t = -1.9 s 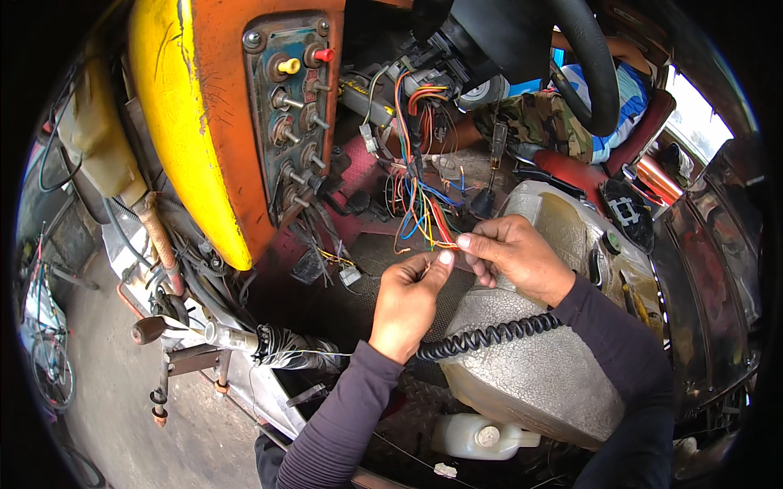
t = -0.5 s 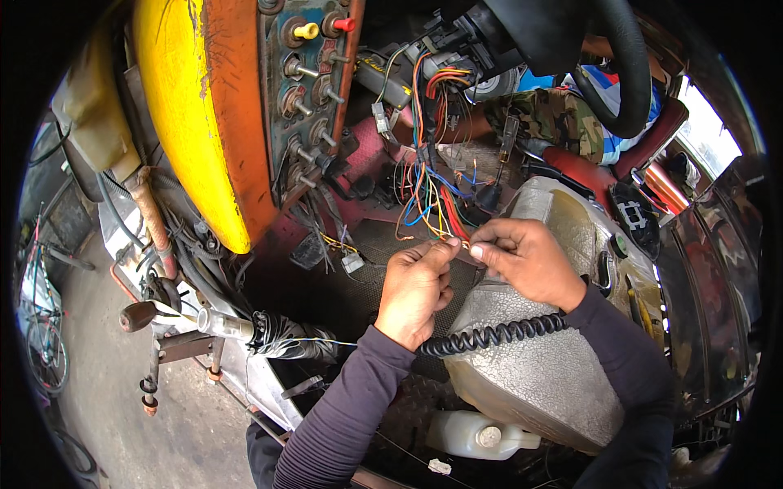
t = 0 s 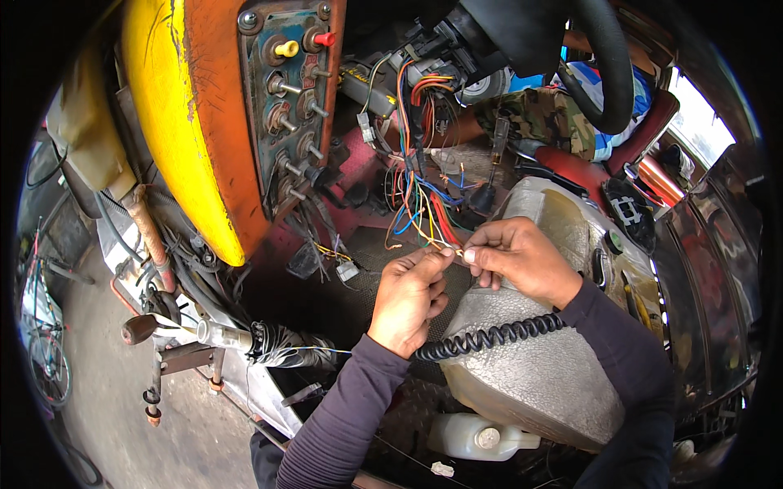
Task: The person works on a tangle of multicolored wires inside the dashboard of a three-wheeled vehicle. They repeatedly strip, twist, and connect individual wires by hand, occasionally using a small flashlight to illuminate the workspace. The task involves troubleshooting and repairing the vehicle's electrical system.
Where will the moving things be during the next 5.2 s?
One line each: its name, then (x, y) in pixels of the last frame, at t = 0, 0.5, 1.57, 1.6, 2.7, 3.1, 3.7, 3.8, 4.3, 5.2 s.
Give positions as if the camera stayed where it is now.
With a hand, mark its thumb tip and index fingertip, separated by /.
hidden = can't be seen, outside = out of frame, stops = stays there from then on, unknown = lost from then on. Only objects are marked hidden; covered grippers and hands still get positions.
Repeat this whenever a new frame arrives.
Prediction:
bundle of multicolored wires: (423, 210) (420, 207) (421, 213) (421, 214) (418, 199) (417, 196) (418, 190) stops
left hand: (448, 252)/(450, 258) (441, 246)/(442, 252) (443, 249)/(449, 256) (443, 248)/(449, 256) (397, 225)/(390, 205) (408, 217)/(406, 212) (421, 220)/(426, 222) (422, 222)/(425, 222) (419, 222)/(415, 214) (420, 221)/(418, 216)
right hand: (467, 254)/(465, 262) (469, 245)/(473, 241) (469, 261)/(472, 246) (468, 260)/(471, 246) (461, 238)/(455, 221) (451, 249)/(441, 225) (448, 239)/(435, 213) (449, 238)/(437, 213) (443, 215)/(435, 209) (453, 234)/(441, 211)

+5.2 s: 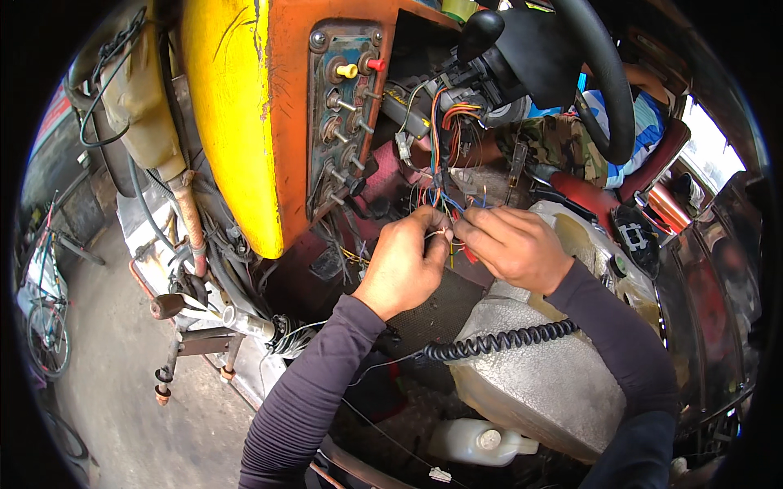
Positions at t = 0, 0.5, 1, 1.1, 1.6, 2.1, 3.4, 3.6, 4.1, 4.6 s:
test light probe with black coiled cord: (611, 275) (603, 277) (576, 276) (563, 277) (499, 290) (500, 289) (513, 282) (506, 280) (505, 280) (502, 289)
left hand: (443, 234)/(440, 229) (379, 237)/(392, 229) (397, 270)/(414, 271) (403, 274)/(421, 270) (423, 257)/(435, 251) (421, 254)/(434, 252) (421, 261)/(432, 262) stops
right hand: (472, 247)/(462, 226) (574, 263)/(596, 260) (563, 269)/(561, 239) (545, 264)/(534, 242) (472, 268)/(462, 239) (476, 268)/(463, 247) (482, 262)/(467, 225) (477, 258)/(457, 229) (477, 256)/(457, 231) (474, 269)/(456, 243)

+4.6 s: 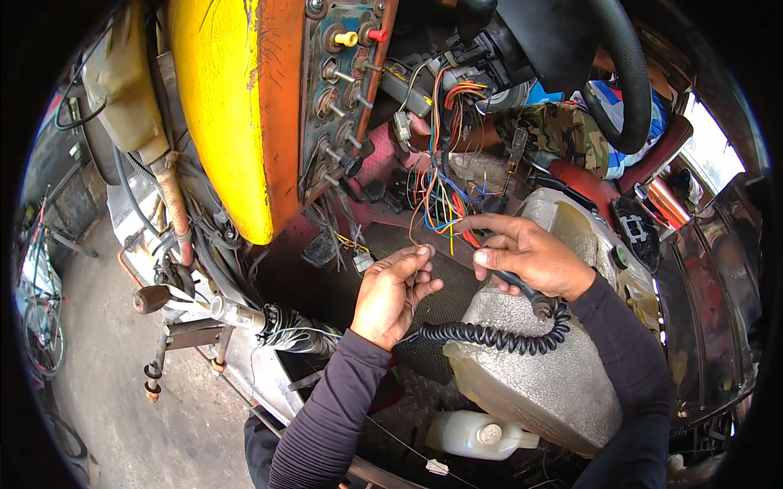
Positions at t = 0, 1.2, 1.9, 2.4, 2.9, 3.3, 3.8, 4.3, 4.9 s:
test light probe with black coiled cord: (511, 279) (511, 278) (514, 268) (535, 206) (536, 199) (512, 268) (511, 267) (521, 264) (538, 226)
right hand: (476, 256)/(457, 228) (479, 252)/(458, 233) (480, 241)/(461, 213) (475, 158)/(452, 87) (479, 144)/(454, 90) (476, 241)/(457, 214) (477, 241)/(456, 220) (472, 235)/(451, 209) (480, 176)/(472, 94)

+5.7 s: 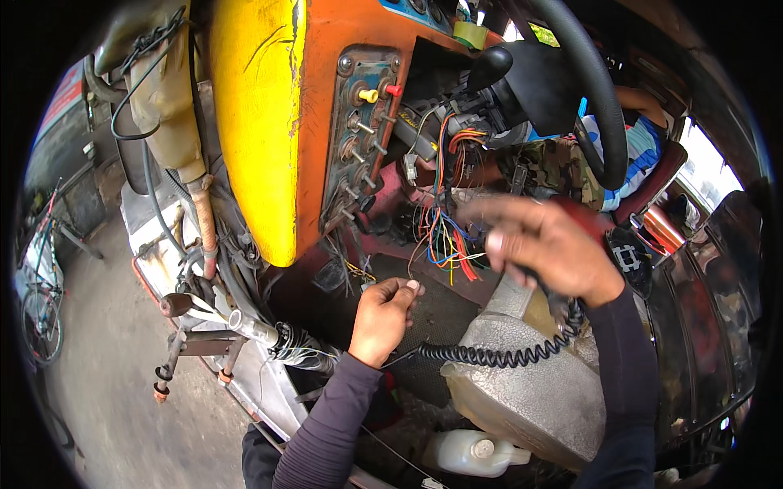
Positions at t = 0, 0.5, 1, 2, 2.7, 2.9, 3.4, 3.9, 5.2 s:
bundle of multicolored wires: (443, 237) (443, 233) (444, 229) (447, 233) (461, 235) (465, 233) (475, 230) (476, 231) (445, 231)
test light probe with black coiled cord: (536, 279) (525, 307) (509, 293) (508, 291) (547, 273) (558, 272) (574, 265) (573, 265) (580, 277)
black turn signal lever: (489, 67) (489, 67) (489, 67) (489, 67) (489, 67) (488, 62) (493, 57) (506, 58) (498, 60)
left hand: (414, 283)/(424, 294) (401, 280)/(402, 279) (415, 268)/(415, 256) (417, 280)/(425, 266) (448, 182)/(461, 171) (455, 160)/(472, 150) (460, 145)/(474, 138) (471, 145)/(490, 137) (423, 255)/(426, 266)
right hand: (486, 242)/(462, 214) (483, 284)/(466, 270) (467, 268)/(453, 244) (466, 268)/(450, 249) (489, 248)/(465, 231) (496, 245)/(470, 227) (509, 237)/(481, 216) (510, 237)/(483, 218) (558, 265)/(557, 248)

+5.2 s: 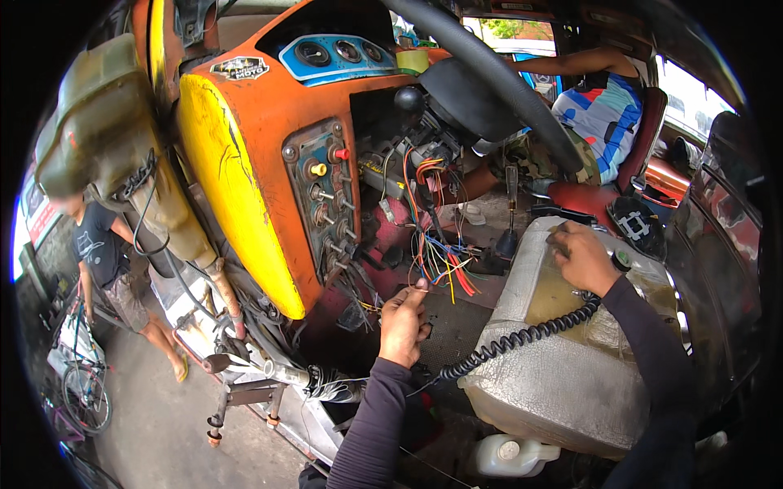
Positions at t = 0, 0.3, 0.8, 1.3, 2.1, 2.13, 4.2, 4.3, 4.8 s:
left hand: (422, 281)/(429, 290) (433, 278)/(436, 285) (419, 289)/(430, 297) (411, 290)/(427, 295) (417, 295)/(433, 301) (417, 295)/(434, 300) (395, 301)/(408, 301) (399, 304)/(413, 303) (398, 289)/(409, 293)
right hand: (556, 256)/(552, 240) (499, 291)/(495, 286) (464, 344)/(429, 314) (462, 338)/(425, 295) (461, 346)/(442, 329) (461, 346)/(446, 332) (451, 340)/(449, 332) (449, 345)/(447, 337) (449, 336)/(449, 333)

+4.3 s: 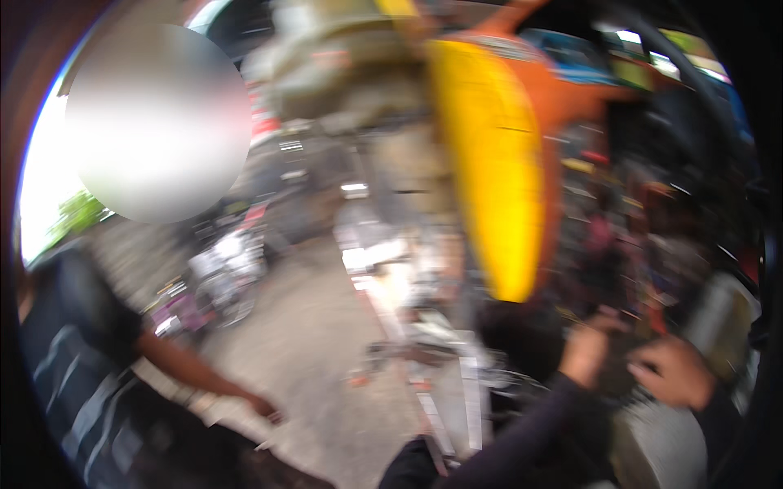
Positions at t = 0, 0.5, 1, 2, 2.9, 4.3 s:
left hand: (606, 319)/(617, 323) (610, 304)/(617, 312) (624, 311)/(626, 314) (600, 321)/(606, 320) (609, 302)/(609, 321) (635, 322)/(635, 336)
right hand: (635, 375)/(635, 367) (639, 366)/(636, 364) (640, 365)/(638, 364) (641, 365)/(639, 361) (641, 370)/(638, 366) (637, 357)/(642, 354)

